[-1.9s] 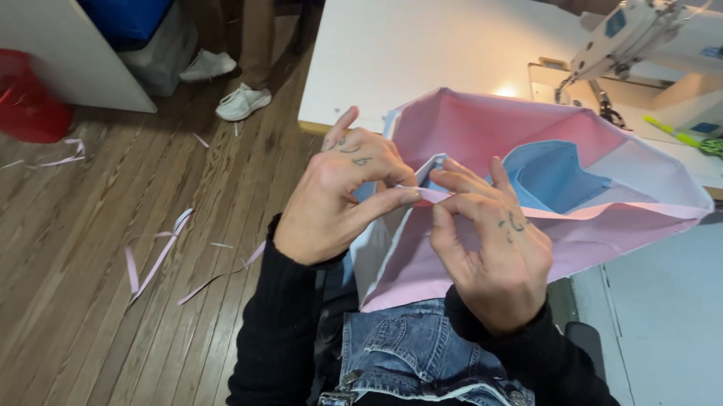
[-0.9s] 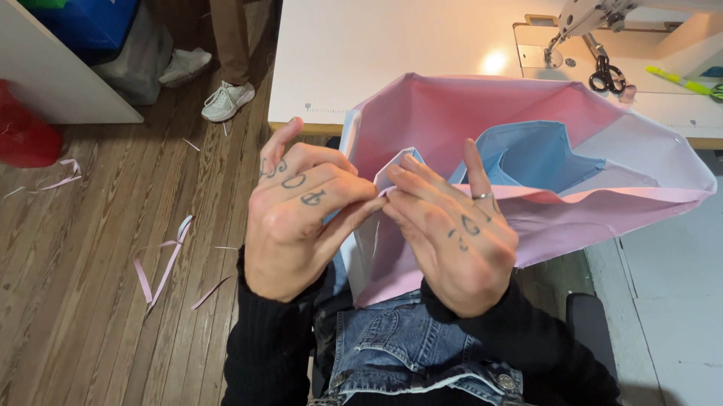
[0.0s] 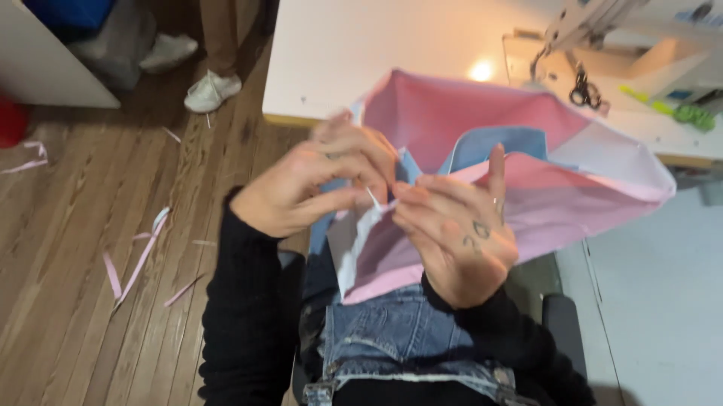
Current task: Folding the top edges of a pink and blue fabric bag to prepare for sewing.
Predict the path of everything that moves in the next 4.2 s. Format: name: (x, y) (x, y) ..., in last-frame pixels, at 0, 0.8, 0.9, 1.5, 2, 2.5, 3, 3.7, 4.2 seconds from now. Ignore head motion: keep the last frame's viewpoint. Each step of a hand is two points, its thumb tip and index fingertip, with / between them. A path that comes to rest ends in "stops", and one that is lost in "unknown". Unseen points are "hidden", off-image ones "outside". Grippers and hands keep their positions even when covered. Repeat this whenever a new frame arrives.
pink and blue fabric bag: (497, 178) (498, 185) (507, 187) (449, 205) (462, 205) (461, 215) (465, 208) (472, 205) (475, 218)
left hand: (376, 203)/(380, 201) (382, 221)/(387, 220) (379, 221)/(386, 219) (338, 220)/(340, 210) (351, 172)/(349, 164) (366, 185)/(363, 168) (363, 201)/(368, 188) (372, 170)/(376, 162) (402, 193)/(394, 179)
right hand: (398, 213)/(408, 207) (405, 218)/(409, 213) (400, 220)/(406, 214) (566, 229)/(543, 186) (558, 227)/(531, 171) (411, 195)/(408, 180) (577, 231)/(555, 206) (512, 178)/(500, 142) (449, 192)/(451, 184)

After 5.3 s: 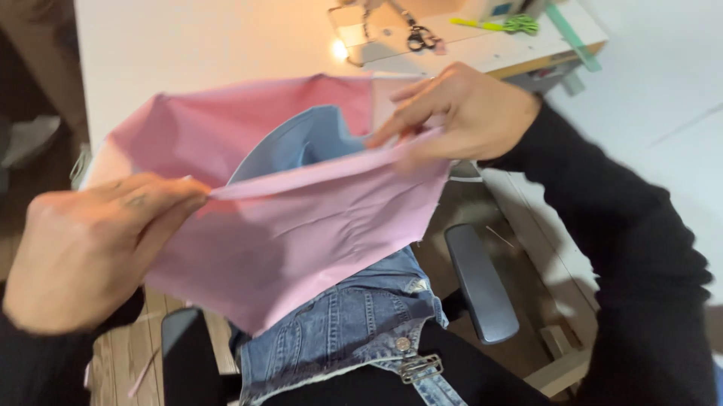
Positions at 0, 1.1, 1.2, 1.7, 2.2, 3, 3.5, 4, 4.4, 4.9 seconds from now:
pink and blue fabric bag: (288, 192) (308, 195) (309, 193) (288, 202) (298, 198) (276, 188) (286, 188) (277, 188) (275, 186) (284, 182)
left hand: (193, 210)/(197, 190) (210, 182)/(211, 162) (256, 149)/(252, 133) (345, 180)/(333, 175) (327, 173)/(329, 166) (331, 174)/(331, 171) (189, 178)/(196, 178) (127, 214)/(140, 202) (124, 217)/(130, 205) (217, 146)/(251, 139)
right hand: (409, 139)/(380, 131) (456, 138)/(454, 134) (450, 139)/(449, 135) (447, 143)/(447, 138) (421, 148)/(407, 126) (377, 183)/(382, 149) (402, 165)/(380, 157) (407, 164)/(391, 155) (395, 158)/(385, 151) (386, 153)/(370, 142)

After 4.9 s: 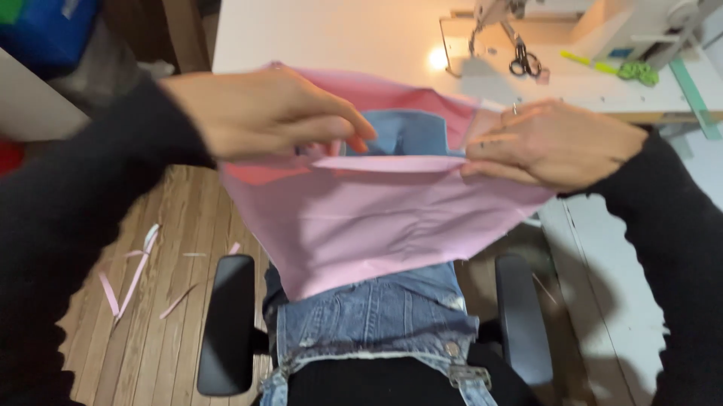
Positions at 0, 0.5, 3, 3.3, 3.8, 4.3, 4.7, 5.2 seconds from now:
pink and blue fabric bag: (378, 180) (382, 182) (280, 186) (275, 195) (282, 201) (290, 182) (314, 153) (319, 147)
left hand: (349, 133)/(368, 136) (350, 188)/(353, 180) (278, 198)/(269, 190) (280, 207)/(275, 201) (280, 212)/(279, 208) (292, 203)/(290, 199) (314, 180)/(312, 178) (323, 185)/(320, 183)
right hand: (484, 178)/(468, 164) (481, 197)/(475, 180) unknown

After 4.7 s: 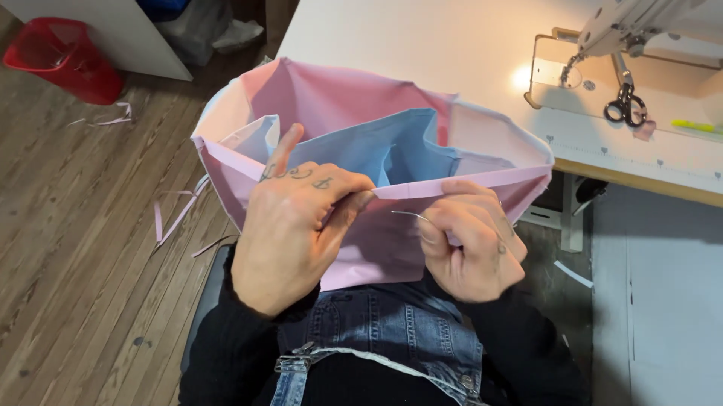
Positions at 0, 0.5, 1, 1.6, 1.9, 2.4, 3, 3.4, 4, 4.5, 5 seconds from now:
pink and blue fabric bag: (373, 169) (380, 165) (376, 171) (380, 169) (380, 170) (384, 175) (384, 175) (381, 182) (386, 204) (373, 203) (388, 207)
small metal sewing pin: (409, 213) (399, 205) (397, 207) (393, 209) (399, 213) (405, 218) (392, 228) (391, 235) hidden hidden hidden
left hand: (366, 197)/(365, 194) (374, 204)/(371, 201) (369, 217)/(368, 208) (373, 217)/(372, 207) (375, 219)/(383, 193) (380, 228)/(391, 218) (383, 228)/(389, 220) (382, 234)/(392, 224) (241, 153)/(270, 153) (163, 206)/(181, 195) (189, 193)/(230, 162)
right hand: (424, 215)/(446, 214) (408, 204)/(425, 212) (385, 211)/(396, 214) (396, 205)/(412, 208) (403, 206)/(420, 209) (414, 210)/(429, 218) (410, 214)/(423, 215) (399, 228)/(407, 225) (570, 171)/(545, 190) (628, 244)/(663, 209) (594, 254)/(590, 200)

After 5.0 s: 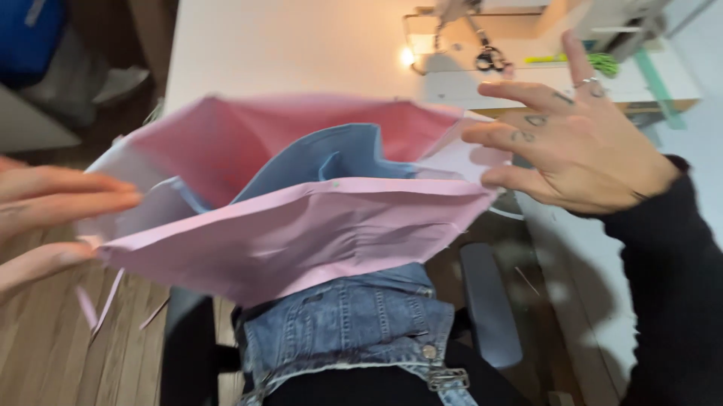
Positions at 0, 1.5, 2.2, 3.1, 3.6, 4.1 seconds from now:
pink and blue fabric bag: (305, 197) (326, 189) (310, 187) (302, 202) (299, 191) (221, 191)
left hand: (84, 249)/(124, 203) (139, 261)/(146, 241) (126, 221)/(136, 218) (162, 244)/(149, 229) (91, 111)/(156, 143) outside
right hand: (487, 183)/(472, 140) (513, 156)/(510, 152) (481, 186)/(486, 183) (454, 202)/(468, 177) (315, 250)/(348, 170) (277, 271)/(285, 200)

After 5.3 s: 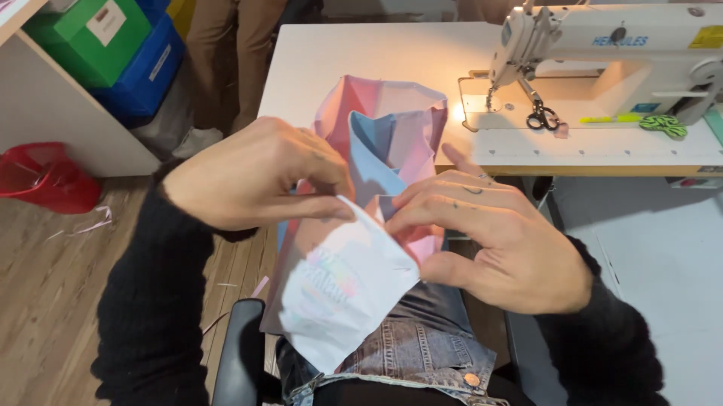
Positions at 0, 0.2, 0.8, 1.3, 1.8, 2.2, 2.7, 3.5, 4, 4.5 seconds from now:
pink and blue fabric bag: (361, 226) (360, 227) (410, 192) (336, 178) (377, 197) (369, 200) (350, 213) (358, 248) (357, 229) (359, 241)
left hand: (346, 222)/(340, 199) (338, 170)/(349, 167) (372, 34)/(345, 45) (461, 178)/(429, 193) (459, 229)/(434, 235) (353, 201)/(357, 183) (238, 230)/(250, 220) (211, 289)/(215, 262) (181, 241)/(186, 218) (487, 299)/(484, 238)
right hand: (418, 277)/(400, 242) (437, 232)/(440, 223) (564, 54)/(558, 52) (482, 78)/(479, 67) (501, 211)/(469, 194) (501, 227)/(488, 219) (507, 225)/(502, 217) unknown

